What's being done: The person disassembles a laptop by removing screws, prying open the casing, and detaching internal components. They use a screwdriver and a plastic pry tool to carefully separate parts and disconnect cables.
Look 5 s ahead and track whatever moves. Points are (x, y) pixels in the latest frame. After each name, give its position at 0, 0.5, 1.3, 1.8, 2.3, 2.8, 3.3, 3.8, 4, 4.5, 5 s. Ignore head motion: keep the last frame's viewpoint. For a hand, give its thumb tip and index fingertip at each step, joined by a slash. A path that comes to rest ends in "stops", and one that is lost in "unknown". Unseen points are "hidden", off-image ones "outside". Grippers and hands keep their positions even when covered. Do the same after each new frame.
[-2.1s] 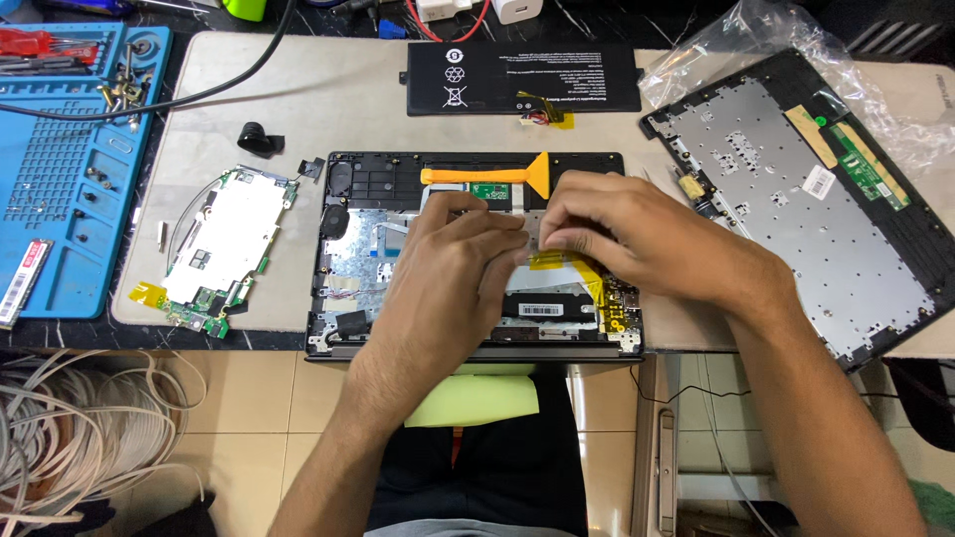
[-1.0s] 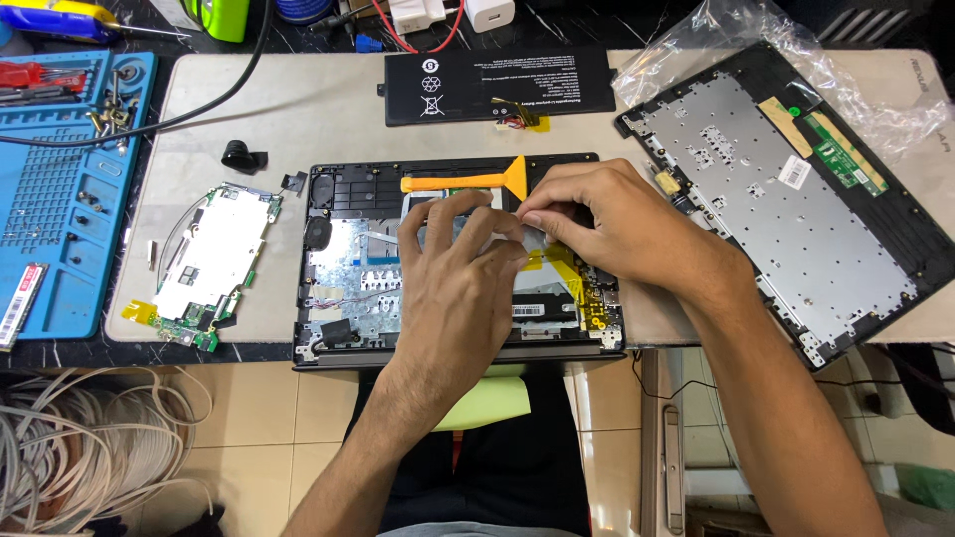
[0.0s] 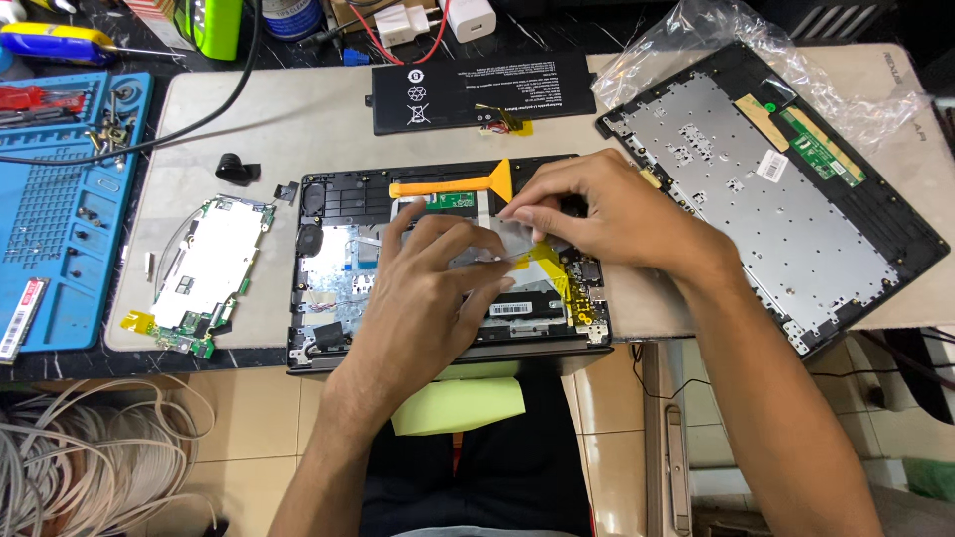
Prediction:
left hand: (509, 283)/(515, 270) (502, 290)/(505, 268) (542, 275)/(528, 221) (542, 287)/(533, 231) (545, 289)/(535, 235) (529, 272)/(539, 227) (529, 272)/(538, 222) stops
right hand: (516, 215)/(502, 223) (550, 234)/(532, 230) (574, 267)/(569, 256) (559, 271)/(550, 256) (553, 264)/(554, 254) (557, 257)/(545, 237) (545, 240)/(545, 227) (548, 236)/(543, 226) (553, 234)/(545, 232) (550, 238)/(551, 234) (538, 241)/(544, 238)

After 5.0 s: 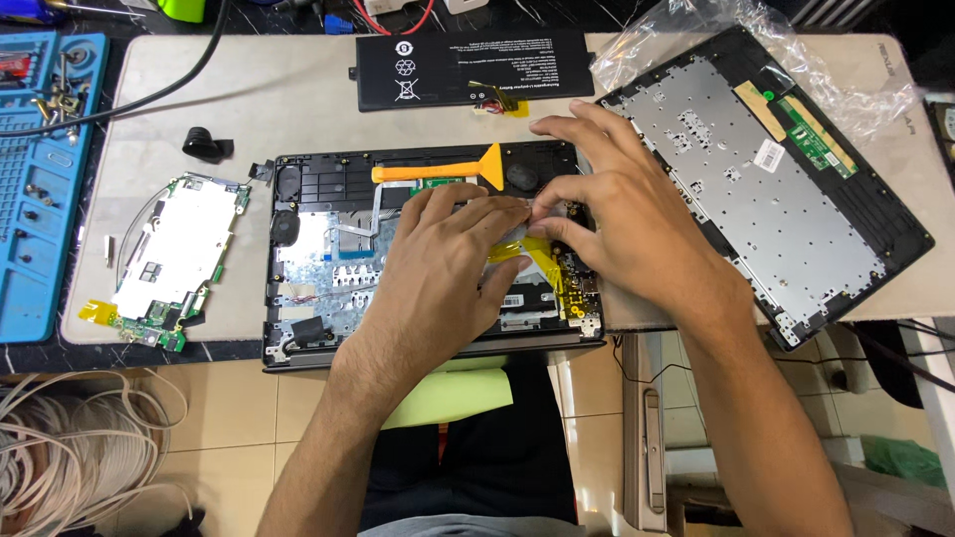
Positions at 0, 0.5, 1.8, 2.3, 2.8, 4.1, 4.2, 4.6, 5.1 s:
yellow tape strip: (543, 260) (543, 261) (577, 320) (582, 320) (597, 329) (557, 289) (523, 278) (281, 229) (231, 131)
left hand: (522, 264)/(527, 211) (524, 265)/(526, 212) (521, 266)/(524, 218) (519, 260)/(548, 201) (588, 367)/(598, 293) (545, 311)/(535, 306) (513, 298)/(505, 287) (294, 274)/(284, 261) (163, 265)/(137, 236)
right hand: (533, 229)/(538, 226) (546, 222)/(543, 222) (597, 338)/(605, 350) (620, 364)/(626, 373) (621, 335)/(623, 334) (561, 286)/(567, 282) (519, 276)/(527, 271) (251, 203)/(266, 195) (216, 98)/(227, 93)

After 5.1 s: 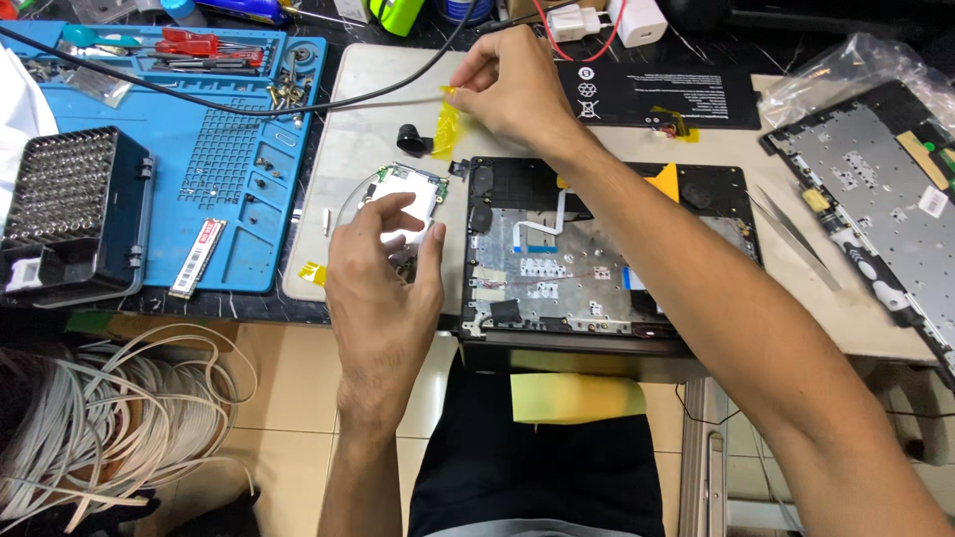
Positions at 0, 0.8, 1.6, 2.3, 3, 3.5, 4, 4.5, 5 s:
yellow tape strip: (446, 125) (462, 121) (492, 123) stops
black and white screwdriver: (865, 261) (865, 261) (862, 229) (902, 204) (844, 245) (836, 244) (878, 243) outside outside
left hand: (433, 228)/(414, 202) (465, 219)/(451, 194) (749, 280)/(751, 247) (728, 266)/(776, 243) (767, 293)/(777, 275) (722, 313)/(750, 273) (726, 286)/(746, 254) (754, 288)/(763, 254) (778, 294)/(783, 250)
right hand: (441, 96)/(454, 93) (478, 98)/(498, 66) (844, 222)/(859, 208) (884, 205)/(891, 200) (793, 270)/(807, 256) (797, 273)/(820, 266) (853, 264)/(882, 230) outside (954, 208)/outside

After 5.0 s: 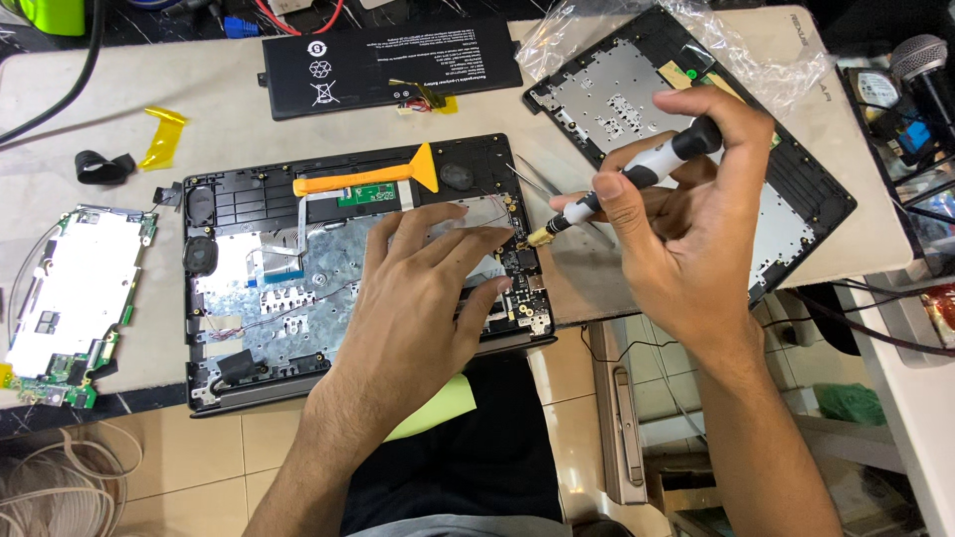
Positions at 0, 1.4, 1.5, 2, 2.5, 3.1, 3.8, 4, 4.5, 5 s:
black and white screwdriver: (627, 176) (580, 173) (585, 180) (577, 171) (566, 168) (567, 168) (569, 169) (568, 181) (577, 183) (596, 175)
left hand: (507, 284)/(507, 232) (501, 278)/(508, 235) (486, 267)/(507, 232) (470, 269)/(499, 222) stops
right hand: (603, 172)/(662, 111) (580, 169)/(565, 151) (549, 159)/(595, 159) (574, 179)/(566, 140) (562, 214)/(551, 134) (536, 145)/(559, 127) (552, 204)/(552, 132) (604, 252)/(550, 153) (587, 194)/(570, 165) (561, 209)/(587, 134)

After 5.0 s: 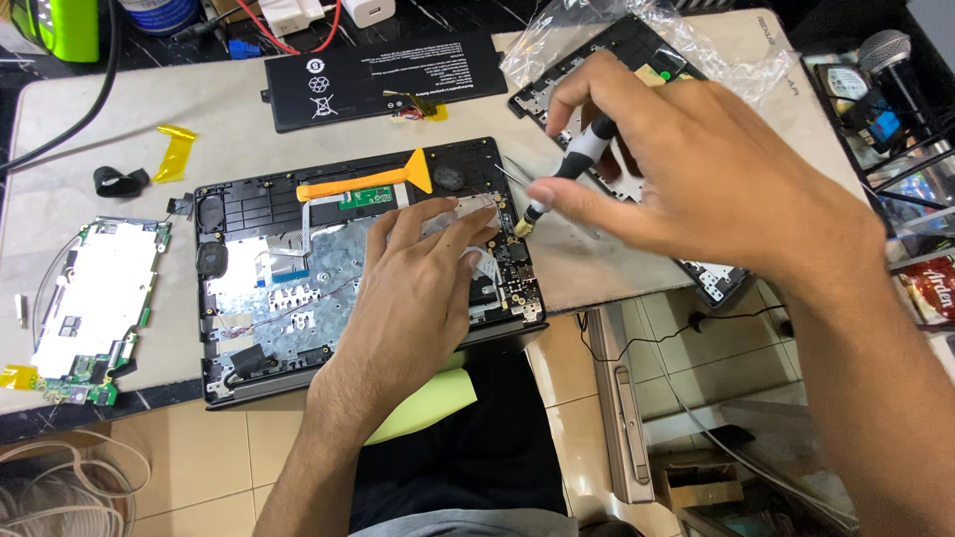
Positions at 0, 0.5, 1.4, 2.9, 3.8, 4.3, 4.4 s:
black and white screwdriver: (573, 164) (663, 139) (603, 173) (643, 264) (628, 278) (587, 257) (589, 257)
left hand: (459, 262)/(489, 219) (490, 238)/(486, 223) (489, 219)/(481, 235) (544, 340)/(527, 290) (549, 341)/(535, 304) (550, 341)/(527, 310) (547, 342)/(526, 304)
right hand: (542, 196)/(563, 128) (690, 88)/(742, 83) (642, 119)/(658, 139) (647, 237)/(682, 244) (617, 273)/(650, 260) (591, 273)/(561, 227) (584, 287)/(572, 242)

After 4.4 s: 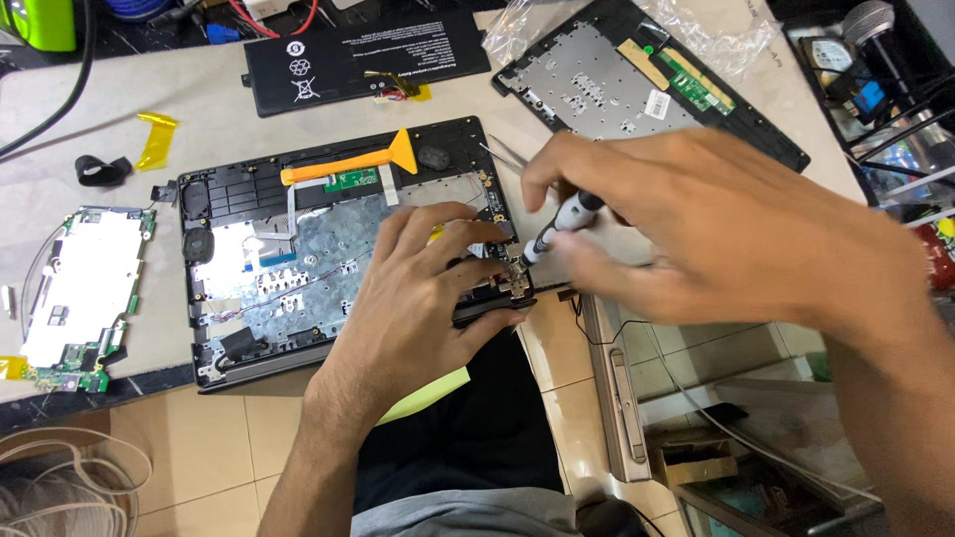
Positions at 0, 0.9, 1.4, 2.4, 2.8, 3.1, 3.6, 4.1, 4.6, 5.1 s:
black and white screwdriver: (561, 225) (551, 220) (551, 220) (548, 230) (548, 228) (550, 230) (572, 222) (639, 171) (623, 181) (597, 185)
left hand: (526, 315)/(506, 278) (525, 323)/(496, 263) (522, 323)/(498, 267) (520, 320)/(495, 267) (521, 322)/(493, 269) (519, 323)/(492, 270) (524, 321)/(498, 270) (493, 260)/(473, 233) (461, 233)/(461, 234) (468, 223)/(470, 224)
right hand: (557, 254)/(545, 211) (526, 198)/(533, 181) (521, 220)/(549, 185) (574, 257)/(529, 191) (546, 207)/(534, 188) (558, 235)/(532, 200) (557, 251)/(567, 187) (667, 125)/(702, 121) (660, 167)/(691, 142) (603, 183)/(642, 158)

